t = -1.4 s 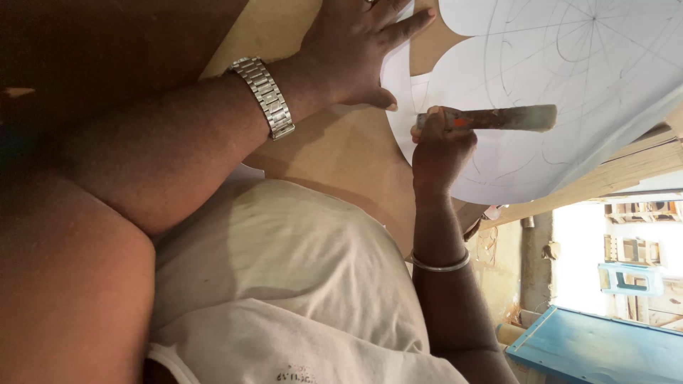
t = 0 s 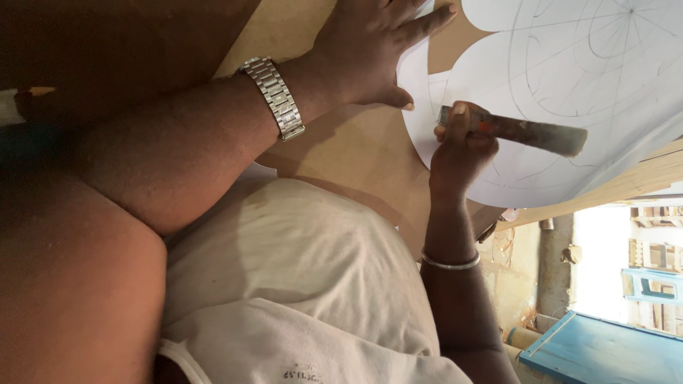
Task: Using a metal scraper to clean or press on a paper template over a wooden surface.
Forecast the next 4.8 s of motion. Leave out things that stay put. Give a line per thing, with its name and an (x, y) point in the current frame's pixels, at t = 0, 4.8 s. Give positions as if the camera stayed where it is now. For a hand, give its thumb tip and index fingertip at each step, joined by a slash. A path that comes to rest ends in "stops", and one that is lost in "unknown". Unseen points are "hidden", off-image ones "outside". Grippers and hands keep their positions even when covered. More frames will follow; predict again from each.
flat metal scraper blade with orange mark: (514, 129) (504, 146)
left hand: (406, 110)/(449, 5) (410, 105)/(419, 34)
right hand: (462, 106)/(455, 110) (455, 120)/(453, 114)

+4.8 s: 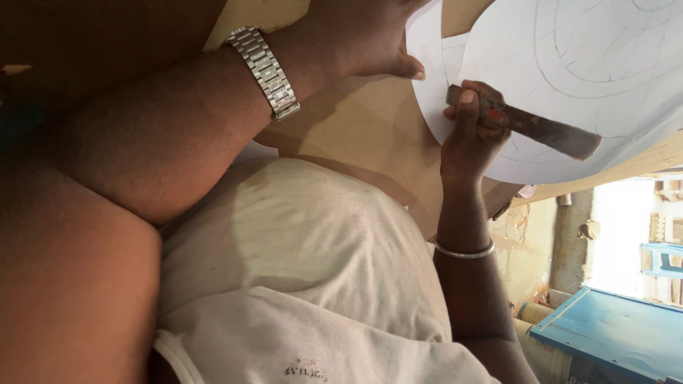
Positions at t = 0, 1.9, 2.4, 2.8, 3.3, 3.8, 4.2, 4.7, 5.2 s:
flat metal scraper blade with orange mark: (523, 122) (517, 111) (513, 116) (508, 126) (515, 123) stops
right hand: (469, 94)/(466, 88) (462, 85)/(459, 76) (460, 85)/(459, 73) (474, 91)/(471, 70) (481, 87)/(479, 61) stops

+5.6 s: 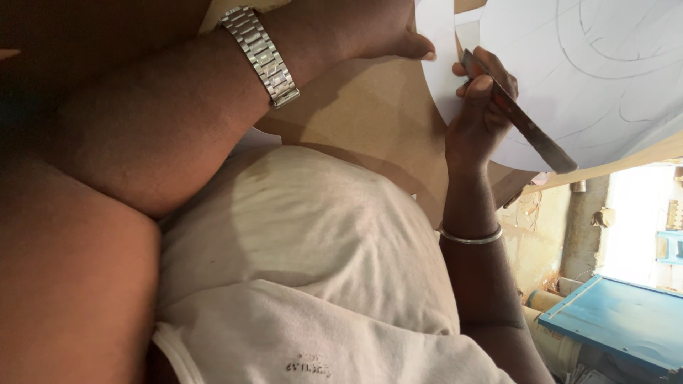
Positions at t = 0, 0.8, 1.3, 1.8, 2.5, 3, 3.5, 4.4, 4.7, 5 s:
flat metal scraper blade with orange mark: (518, 114) (515, 118) (515, 118) (514, 118) (515, 117) (515, 116) (537, 106) (529, 117) stops
left hand: (430, 54)/(389, 32) (431, 51)/(391, 31) (431, 51)/(387, 33) (433, 48)/(391, 38) (434, 46)/(389, 35) (434, 47)/(391, 32) (424, 61)/outside (465, 24)/(454, 25) (455, 44)/(446, 33) (458, 64)/(446, 52)
right hand: (483, 79)/(481, 52) (479, 82)/(479, 56) (480, 82)/(479, 56) (480, 83)/(479, 56) (479, 81)/(477, 54) (480, 79)/(476, 55) (497, 75)/(492, 51) (504, 92)/(493, 57) stops

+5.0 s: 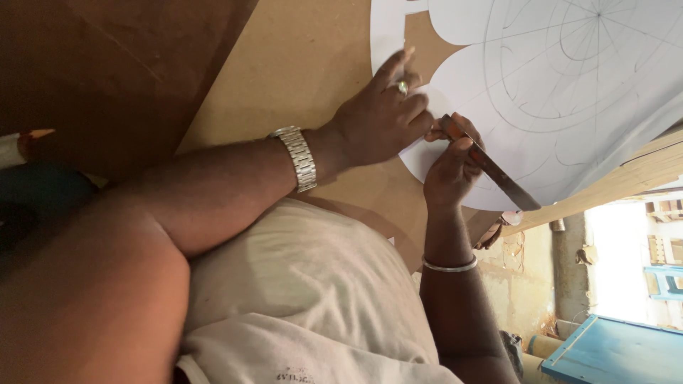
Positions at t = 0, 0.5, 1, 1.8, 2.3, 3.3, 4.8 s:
flat metal scraper blade with orange mark: (488, 164) (491, 162) (492, 150) (495, 33) (489, 20) (536, 255) hidden
round white paper template: (554, 80) (554, 80) (554, 80) (554, 80) (554, 80) (554, 80) (450, 25)
left hand: (424, 124)/(414, 115) (407, 138)/(412, 97) (406, 116)/(411, 38) (399, 115)/(401, 39) (399, 114)/(400, 38) (403, 121)/(411, 54) (412, 141)/(423, 86)
right hand: (466, 146)/(454, 117) (472, 140)/(461, 115) (455, 122)/(454, 105) (435, 28)/(430, 26) (430, 30)/(424, 38) (535, 230)/(523, 219) outside

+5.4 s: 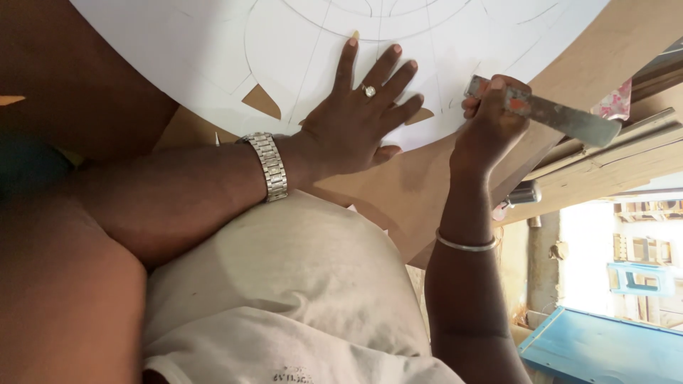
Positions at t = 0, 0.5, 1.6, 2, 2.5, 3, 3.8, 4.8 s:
flat metal scraper blade with orange mark: (542, 111) (543, 105) (551, 90) (546, 92) (538, 97) (534, 97) (525, 98) (492, 151)
round white paper template: (336, 43) (322, 65) (322, 65) (322, 65) (322, 65) (322, 65) (322, 65) (327, 66)
left hand: (396, 152)/(418, 96) (398, 154)/(423, 93) (400, 155)/(422, 86) (399, 155)/(420, 84) (399, 153)/(419, 84) (400, 152)/(420, 83) (400, 152)/(420, 82) (396, 156)/(421, 88)
right hand: (498, 82)/(495, 81) (495, 81)/(484, 84) (494, 76)/(481, 83) (485, 87)/(471, 96) (480, 89)/(466, 101) (475, 92)/(460, 107) (468, 101)/(461, 107) (488, 114)/(495, 83)

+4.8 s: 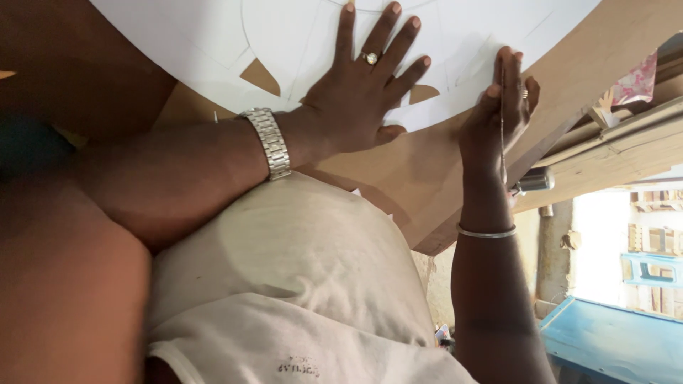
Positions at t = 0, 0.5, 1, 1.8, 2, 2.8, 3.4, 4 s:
flat metal scraper blade with orange mark: (503, 126) (445, 172) (434, 159) (484, 139) (484, 137) (478, 137) stops
round white paper template: (331, 32) (497, 51) (501, 49) stops
left hand: (402, 132)/(429, 59) (378, 87)/(416, 38) unknown
right hand: (499, 86)/(507, 54) (446, 131)/(453, 108) (422, 134)/(427, 111) (438, 113)/(433, 101) (437, 110)/(439, 93) (428, 114)/(430, 106) stops

